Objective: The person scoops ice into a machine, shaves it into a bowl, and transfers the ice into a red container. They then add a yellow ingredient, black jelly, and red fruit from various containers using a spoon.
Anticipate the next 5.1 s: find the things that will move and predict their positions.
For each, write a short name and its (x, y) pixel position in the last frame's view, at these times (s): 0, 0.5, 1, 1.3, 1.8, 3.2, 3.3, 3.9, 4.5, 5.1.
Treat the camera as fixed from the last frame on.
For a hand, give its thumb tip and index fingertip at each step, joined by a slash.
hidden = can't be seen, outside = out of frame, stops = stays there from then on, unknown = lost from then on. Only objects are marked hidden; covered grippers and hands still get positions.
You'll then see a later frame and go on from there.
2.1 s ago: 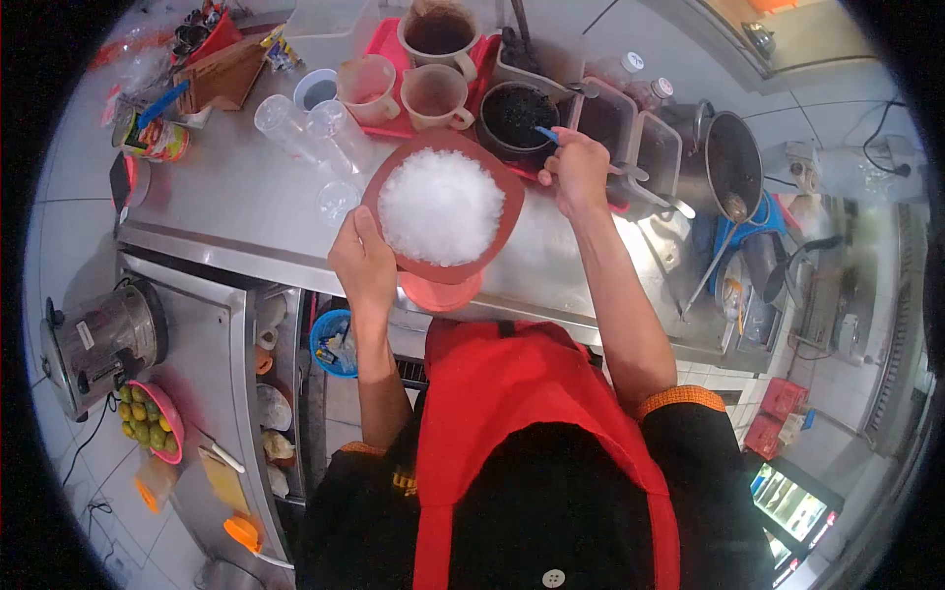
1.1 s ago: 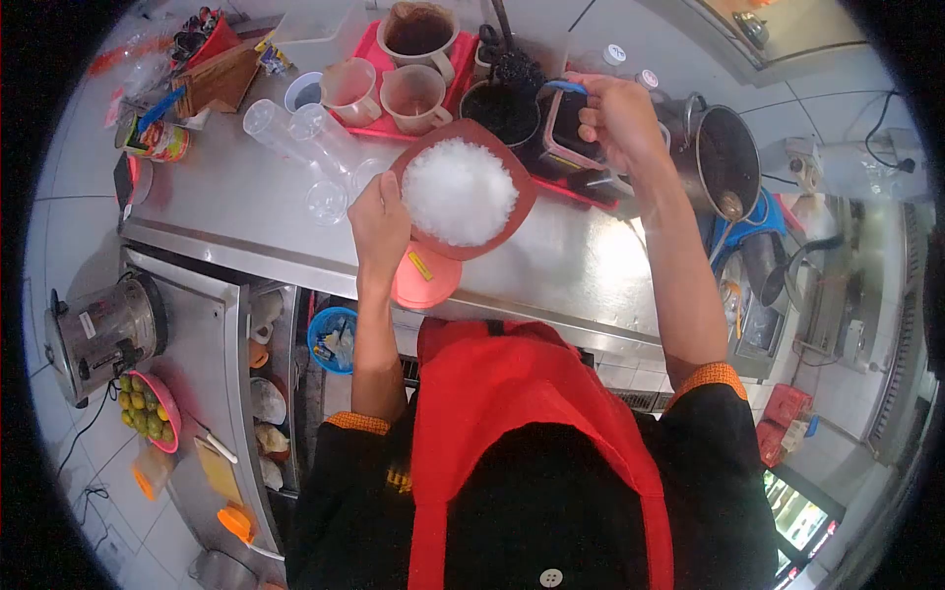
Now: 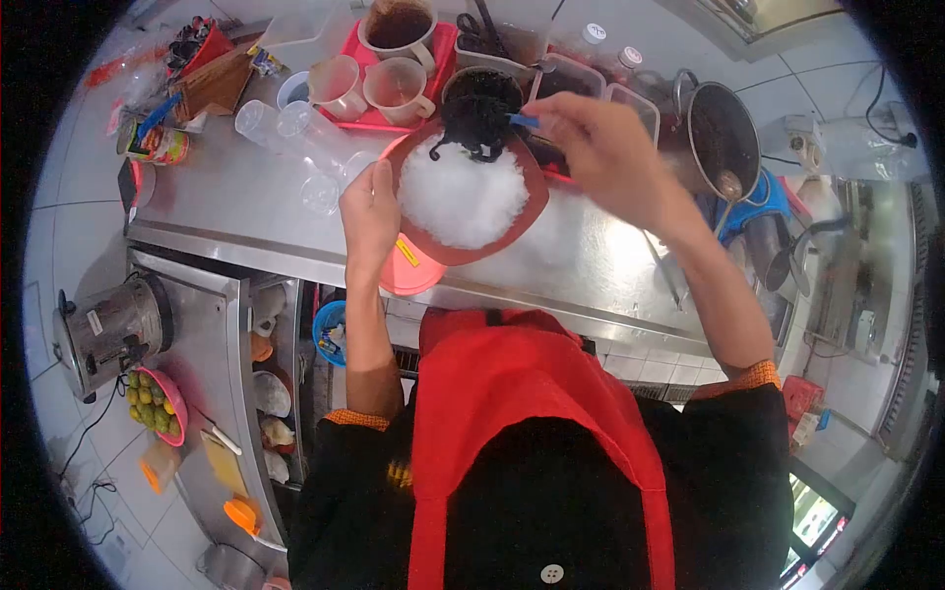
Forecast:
red bowl of shaved ice: (464, 192) (470, 192) (472, 193) (474, 192) (468, 185) (481, 192) (480, 188) (544, 260) (534, 225) (534, 225)
blue ladle: (505, 118) (494, 124) (475, 124) (450, 143) (519, 129) (494, 122) (528, 84) (490, 125) stops
scoop of black jelly: (475, 121) (474, 144) (471, 145) (475, 143) (454, 141) (466, 145) (466, 146) (509, 182) (538, 208) (538, 208)
clear tub of red fruit: (412, 268) (412, 268) (412, 268) (412, 268) (412, 268) (412, 268) (412, 268) (412, 268) (404, 278) (437, 303)
pink lid with yellow label: (411, 260) (411, 260) (411, 260) (411, 260) (411, 260) (411, 260) (411, 260) (411, 260) (400, 271) (438, 291)
left hand: (386, 157)/(396, 181) (387, 160)/(404, 173) (387, 163)/(407, 174) (395, 162)/(412, 177) (384, 171)/(402, 187) (397, 180)/(412, 201) (398, 185)/(415, 204) (484, 254)/(493, 263) (398, 326)/(408, 314) (412, 295)/(435, 242)
right hand: (549, 122)/(531, 114) (559, 196)/(535, 156) (549, 206)/(522, 164) (534, 209)/(505, 171) (575, 193)/(555, 157) (549, 182)/(530, 143) (563, 139)/(552, 107) (468, 231)/(447, 186) (440, 290)/(359, 270) (490, 311)/(407, 295)

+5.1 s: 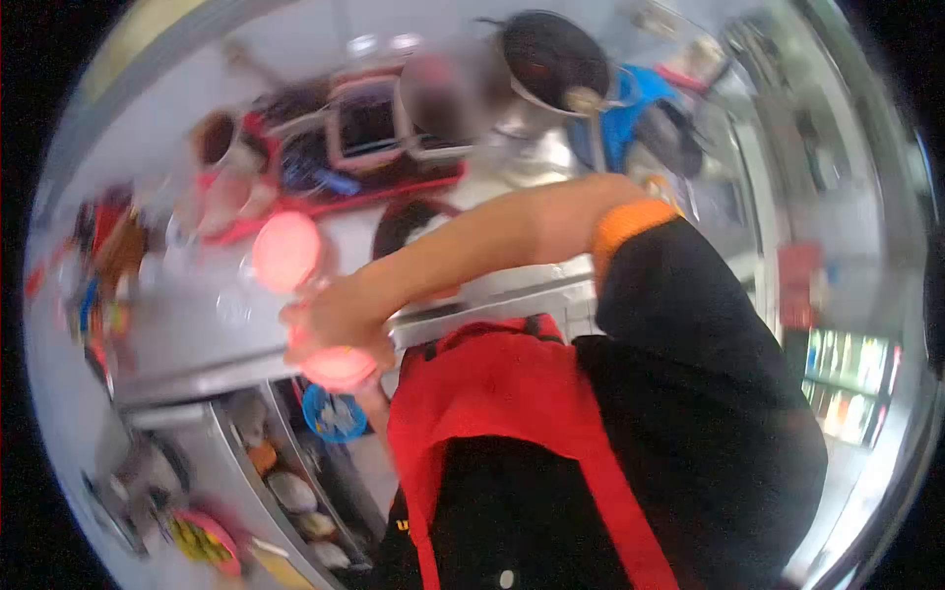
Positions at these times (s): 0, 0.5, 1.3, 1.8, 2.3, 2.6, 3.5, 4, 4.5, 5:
clear tub of red fruit: (341, 358) (466, 263) (592, 243) (560, 238) (512, 226) (525, 250) (378, 551) outside outside outside
pink lid with yellow label: (337, 348) (465, 253) (627, 228) (559, 245) (516, 240) (516, 240) (516, 240) hidden hidden hidden
orange plastic spoon: (669, 200) (669, 200) (669, 200) (669, 200) (666, 189) (673, 191) (390, 548) (384, 589) outside outside
left hand: (317, 361)/(329, 304) (404, 260)/(441, 206) (550, 231)/(597, 197) (505, 206)/(558, 183) (521, 261)/(510, 237) (494, 241)/(529, 202) outside/(346, 564) outside outside outside
right hand: (380, 347)/(301, 365) (508, 301)/(437, 230) (671, 262)/(634, 207) (595, 231)/(582, 226) (670, 205)/(676, 196) (679, 209)/(678, 207) (386, 533)/(381, 529) (374, 579)/(369, 577) (369, 583)/(369, 587) (369, 588)/outside

